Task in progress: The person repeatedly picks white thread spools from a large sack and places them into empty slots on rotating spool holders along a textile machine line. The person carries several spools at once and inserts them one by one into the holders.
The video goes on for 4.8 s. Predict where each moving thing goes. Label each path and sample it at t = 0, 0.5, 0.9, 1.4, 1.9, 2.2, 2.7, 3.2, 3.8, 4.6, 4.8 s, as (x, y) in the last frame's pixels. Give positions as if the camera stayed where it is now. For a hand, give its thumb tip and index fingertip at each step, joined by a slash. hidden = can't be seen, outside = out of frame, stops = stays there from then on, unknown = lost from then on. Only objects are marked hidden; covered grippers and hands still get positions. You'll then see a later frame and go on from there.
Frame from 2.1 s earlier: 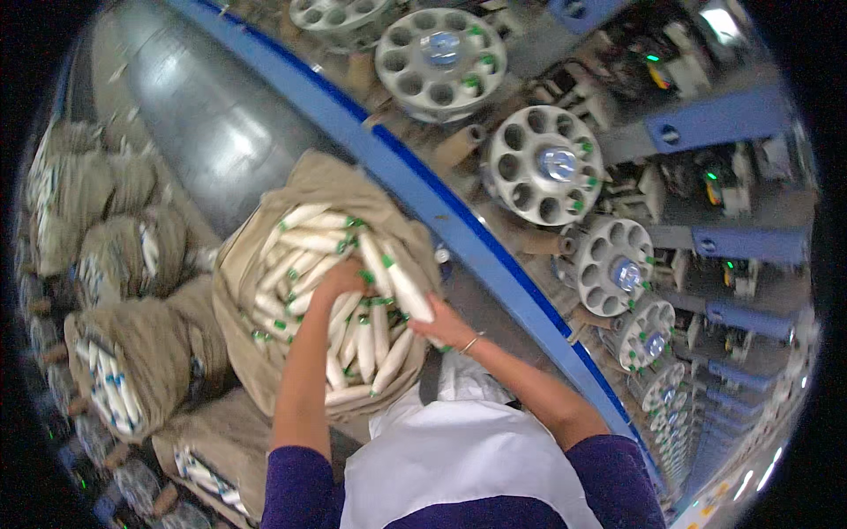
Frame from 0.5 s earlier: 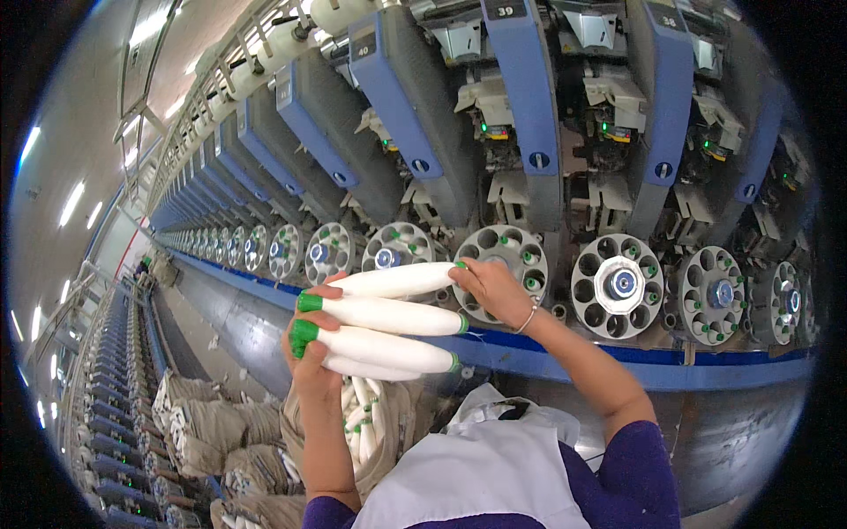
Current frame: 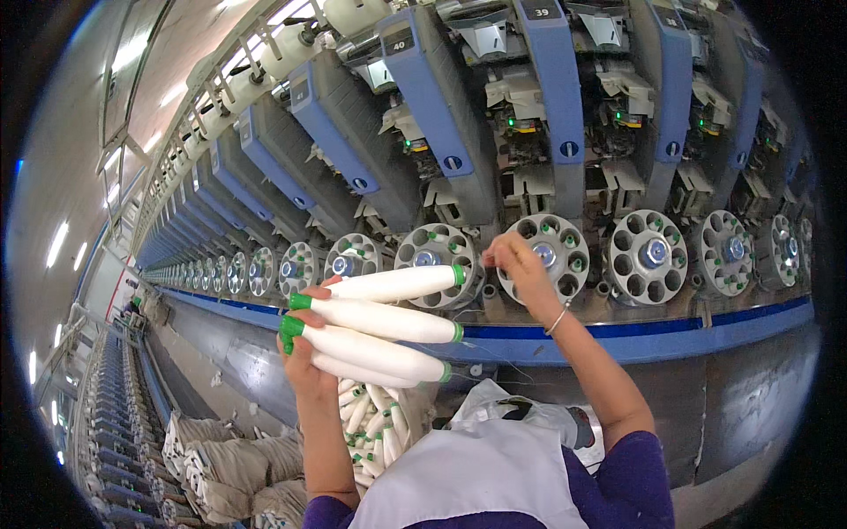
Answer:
bunch of white thread spools with green tips: (377, 325) (359, 329) (427, 303) (533, 269) (568, 258) (561, 264) (556, 267) (561, 273) (562, 271) (538, 261) (545, 265)
left hand: (297, 345)/(323, 328) (290, 335)/(313, 323) (393, 321)/(402, 305) (473, 259)/(481, 251) (522, 244)/(520, 220) (523, 245)/(525, 218) (519, 240)/(529, 222) (516, 237)/(531, 226) (522, 242)/(523, 243) (497, 228)/(501, 228) (507, 230)/(510, 231)
right hand: (497, 243)/(494, 257) (476, 254)/(463, 251) (483, 279)/(507, 288) (611, 226)/(605, 233) (577, 284)/(563, 263) (558, 265)/(555, 291) (609, 252)/(598, 255) (600, 284)/(584, 297) (625, 273)/(619, 288) (588, 309)/(585, 323) (618, 276)/(612, 294)

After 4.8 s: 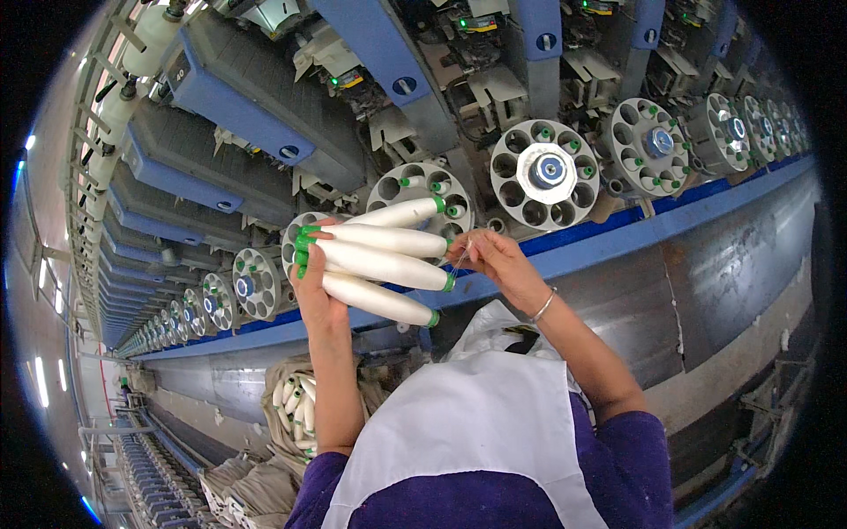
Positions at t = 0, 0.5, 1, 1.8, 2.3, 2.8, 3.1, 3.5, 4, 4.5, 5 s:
bunch of white thread spools with green tips: (376, 259) (376, 260) (376, 257) (385, 253) (360, 246) (372, 254) (384, 230) (395, 221) (411, 215) (442, 209) (577, 194)
left hand: (312, 244)/(323, 237) (307, 243)/(323, 236) (302, 245)/(318, 236) (312, 242)/(329, 231) (284, 249)/(298, 234) (292, 248)/(309, 235) (300, 219)/(317, 210) (318, 206)/(335, 200) (336, 200)/(353, 194) (373, 176)/(392, 175) (588, 210)/(594, 192)
right hand: (481, 235)/(480, 258) (468, 266)/(456, 265) (467, 256)/(470, 273) (423, 297)/(415, 309) (444, 279)/(446, 288) (536, 210)/(531, 223) (469, 295)/(478, 319) (499, 232)/(500, 256) (501, 251)/(504, 273) (574, 251)/(578, 260) (656, 221)/(642, 233)

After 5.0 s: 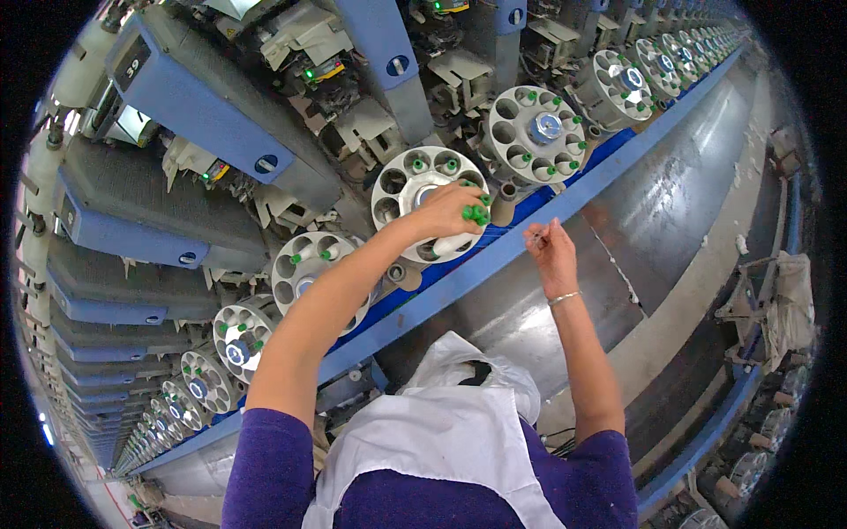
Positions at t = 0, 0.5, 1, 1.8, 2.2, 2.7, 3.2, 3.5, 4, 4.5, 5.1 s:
bunch of white thread spools with green tips: (461, 225) (450, 241) (450, 241) hidden hidden hidden hidden hidden hidden hidden hidden
bunch of white thread spools with green tips: hidden hidden hidden hidden hidden hidden (359, 508) (335, 514) (355, 485) (304, 488) (301, 469)
left hand: (480, 232)/(482, 211) (422, 242)/(439, 208) (431, 182)/(442, 196) (320, 407)/(313, 399) (394, 525)/outside (348, 502)/(347, 505) (366, 497)/(357, 497) (331, 509)/(328, 512) (353, 485)/(345, 480) (288, 492)/(293, 488) (284, 473)/(287, 469)
right hand: (558, 219)/(545, 236) (498, 187)/(497, 210) (439, 108)/(444, 136) (425, 212)/(416, 181) (401, 508)/(401, 515) outside outside outside (277, 471)/(277, 468) (312, 455)/(304, 451) (318, 451)/(311, 432)

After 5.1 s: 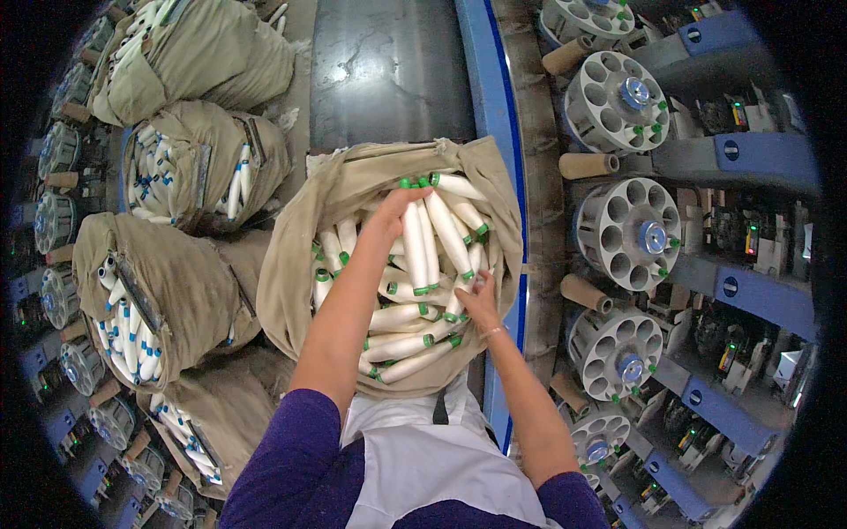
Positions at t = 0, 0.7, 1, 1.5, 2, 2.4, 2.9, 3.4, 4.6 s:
bunch of white thread spools with green tips: (431, 235) (452, 270) (502, 350) (565, 414) (629, 453) (649, 444) (639, 460) (629, 506) (647, 502)
white thread spool with green tip: (464, 280) (544, 325) (559, 333) (605, 397) (636, 433) hidden hidden hidden hidden
left hand: (430, 187)/(431, 188) (473, 238)/(454, 219) (500, 380)/(513, 372) (603, 368)/(602, 382) (659, 446)/(649, 431) (671, 450)/(666, 417) (681, 461)/(673, 438) (660, 515)/(657, 496) (680, 503)/(679, 494)
right hand: (455, 288)/(477, 271) (524, 341)/(537, 316) (549, 357)/(571, 344) (608, 413)/(600, 391) (630, 428)/(615, 409) (629, 416)/(610, 408) (633, 464)/(621, 468) (609, 500)/(623, 482) (603, 495)/(606, 474)

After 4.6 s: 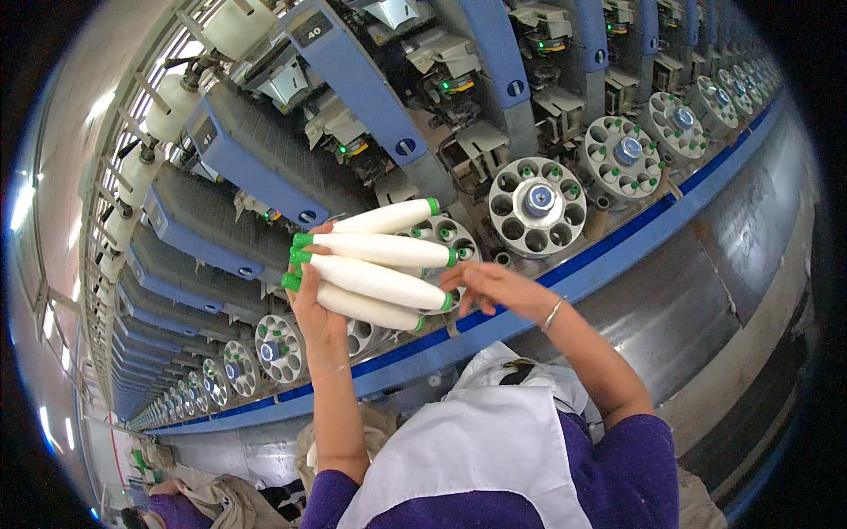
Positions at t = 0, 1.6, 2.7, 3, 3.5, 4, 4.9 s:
bunch of white thread spools with green tips: (373, 264) (392, 304) (404, 309) (407, 312) (427, 274) (436, 234) (460, 227)
left hand: (306, 264)/(321, 254) (345, 290)/(354, 288) (342, 299)/(357, 294) (348, 310)/(361, 301) (364, 274)/(379, 257) (366, 226)/(381, 212) (391, 210)/(408, 208)
right hand: (462, 269)/(445, 280) (484, 272)/(489, 283) (474, 270)/(484, 288) (474, 284)/(474, 291) (453, 308)/(449, 310) (491, 279)/(496, 284) (556, 254)/(553, 240)

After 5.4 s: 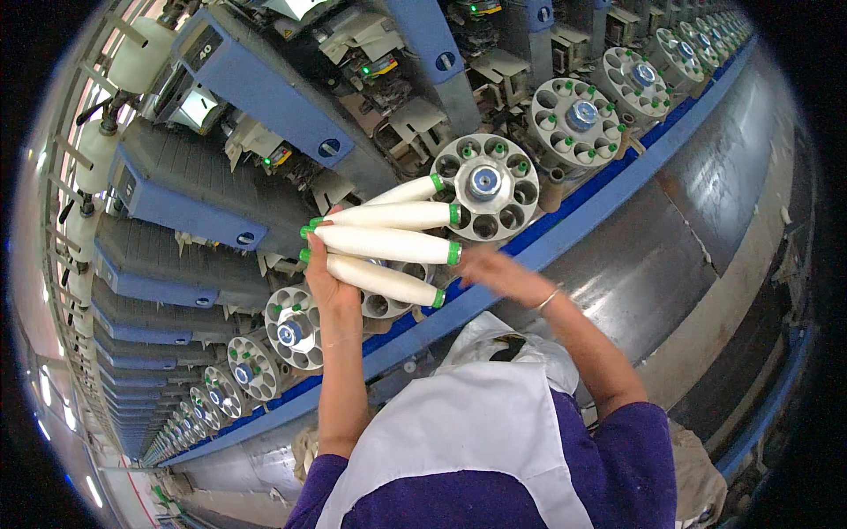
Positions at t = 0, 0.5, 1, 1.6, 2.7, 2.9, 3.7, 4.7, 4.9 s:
bunch of white thread spools with green tips: (384, 239) (397, 212) (484, 202) (480, 214) (496, 221) (496, 221) hidden hidden hidden
bunch of white thread spools with green tips: hidden hidden hidden hidden hidden hidden hidden (369, 493) (333, 475)
left hand: (308, 236)/(325, 222) (315, 201)/(334, 188) (492, 192)/(487, 181) (477, 230)/(486, 219) (412, 255)/(407, 241) (413, 360)/(411, 349) (445, 406)/(444, 398) (360, 488)/(359, 493) (330, 472)/(322, 473)
right hand: (474, 266)/(470, 257) (471, 268)/(452, 285) (549, 247)/(548, 251) (528, 215)/(519, 226) (507, 151)/(505, 135) (522, 149)/(527, 142) (482, 172)/(474, 159) (330, 437)/(326, 440) (325, 448)/(320, 446)

